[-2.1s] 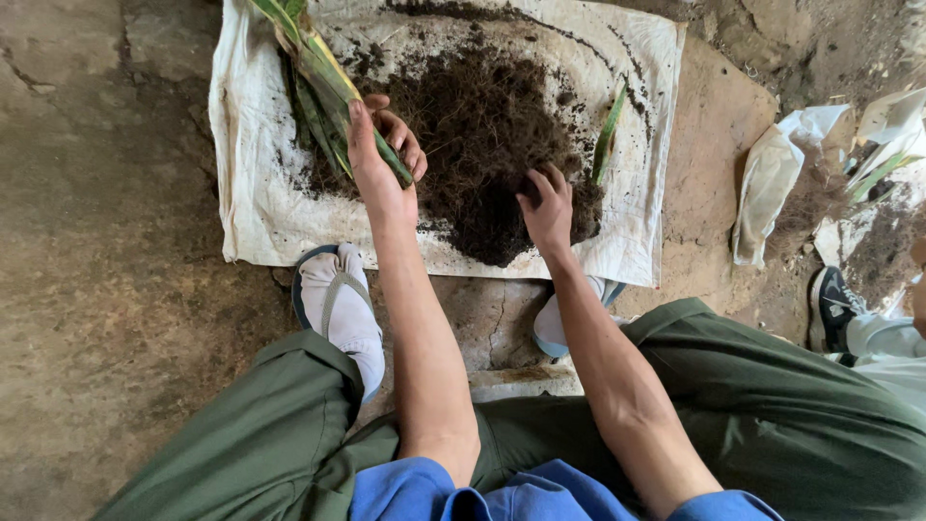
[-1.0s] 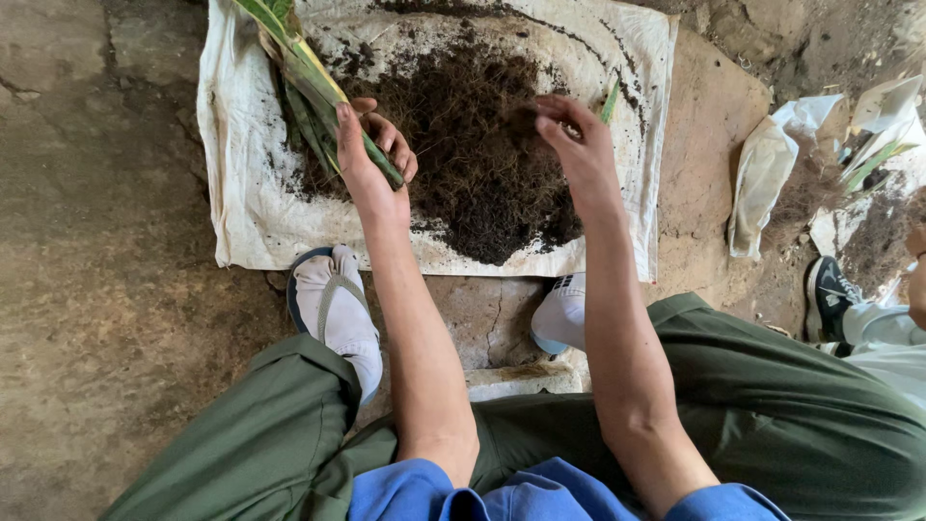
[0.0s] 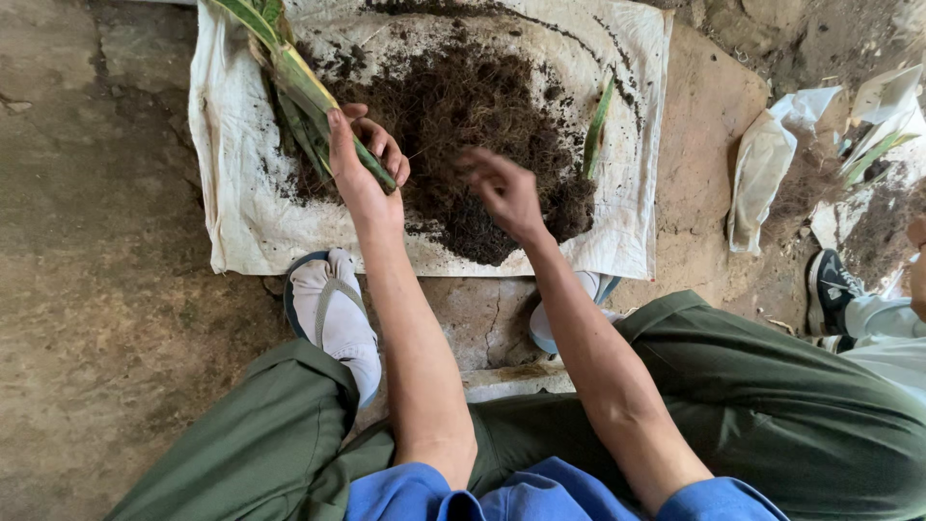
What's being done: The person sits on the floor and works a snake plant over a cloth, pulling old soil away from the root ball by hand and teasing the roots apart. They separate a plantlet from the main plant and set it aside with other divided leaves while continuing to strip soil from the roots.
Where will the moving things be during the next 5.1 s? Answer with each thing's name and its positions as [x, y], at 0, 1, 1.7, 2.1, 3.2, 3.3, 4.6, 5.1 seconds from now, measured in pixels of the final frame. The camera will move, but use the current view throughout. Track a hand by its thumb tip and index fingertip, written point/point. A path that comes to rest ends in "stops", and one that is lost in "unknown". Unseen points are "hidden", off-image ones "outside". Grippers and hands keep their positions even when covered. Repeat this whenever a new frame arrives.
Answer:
snake plant cutting with green and yellow rolled leaves: [330, 113] [349, 108] [351, 107] [364, 98] [302, 123] [302, 125] [363, 79] [430, 92]
small clump of brown fibrous soil: hidden [554, 142] [507, 118] [437, 152] [402, 178] [403, 180] [492, 122] [484, 116]
left hand: [326, 119]/[361, 110] [356, 114]/[387, 108] [350, 112]/[386, 101] [369, 105]/[403, 92] [332, 113]/[364, 132] [332, 113]/[369, 138] [419, 105]/[413, 78] [492, 141]/[471, 97]
right hand: [479, 169]/[466, 141] [550, 149]/[553, 125] [529, 134]/[521, 92] [451, 166]/[445, 125] [532, 98]/[519, 83] [519, 111]/[506, 96] [523, 112]/[532, 90] [509, 134]/[516, 101]

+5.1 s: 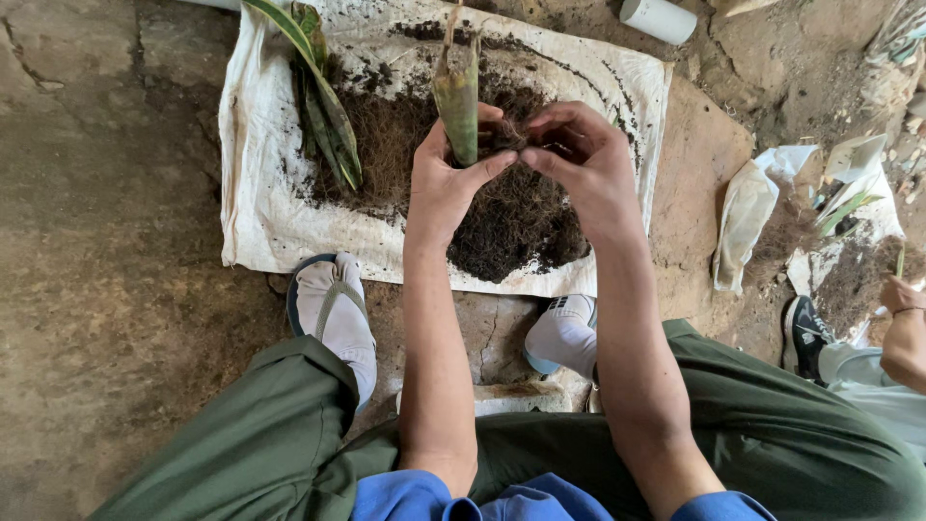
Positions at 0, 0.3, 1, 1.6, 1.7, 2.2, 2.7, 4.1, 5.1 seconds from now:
snake plant cutting with green and yellow rolled leaves: [459, 110] [458, 108] [397, 111] [392, 109] [391, 106] [393, 102] [420, 103] [408, 93] [400, 98]
small clump of brown fibrous soil: [506, 136] [540, 138] [527, 140] [516, 143] [484, 148] [442, 174] [466, 182] [458, 170] [470, 170]
left hand: [513, 159]/[496, 118] [507, 150]/[496, 119] [437, 125]/[435, 114] [413, 120]/[428, 107] [411, 118]/[429, 105] [411, 118]/[432, 105] [406, 127]/[454, 120] [413, 121]/[440, 99] [429, 135]/[443, 79]
right hand: [529, 155]/[538, 126] [563, 132]/[572, 115] [539, 193]/[553, 163] [533, 152]/[532, 134] [500, 157]/[501, 138] [449, 191]/[451, 170] [451, 195]/[462, 164] [456, 179]/[468, 156] [469, 185]/[484, 137]

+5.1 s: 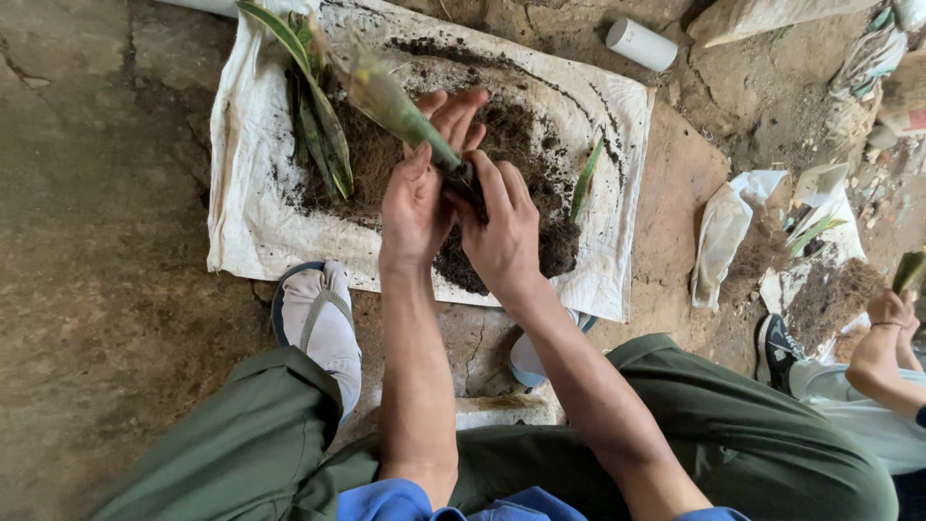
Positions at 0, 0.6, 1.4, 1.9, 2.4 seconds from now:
snake plant cutting with green and yellow rolled leaves: [396, 110] [417, 122] [443, 116] [393, 106] [351, 114]
left hand: [424, 147]/[440, 93] [404, 150]/[465, 129] [467, 149]/[496, 144] [409, 141]/[445, 135] [371, 136]/[401, 130]
right hand: [461, 197]/[478, 151] [457, 185]/[488, 163] [472, 182]/[486, 164] [466, 205]/[470, 174] [489, 184]/[477, 169]

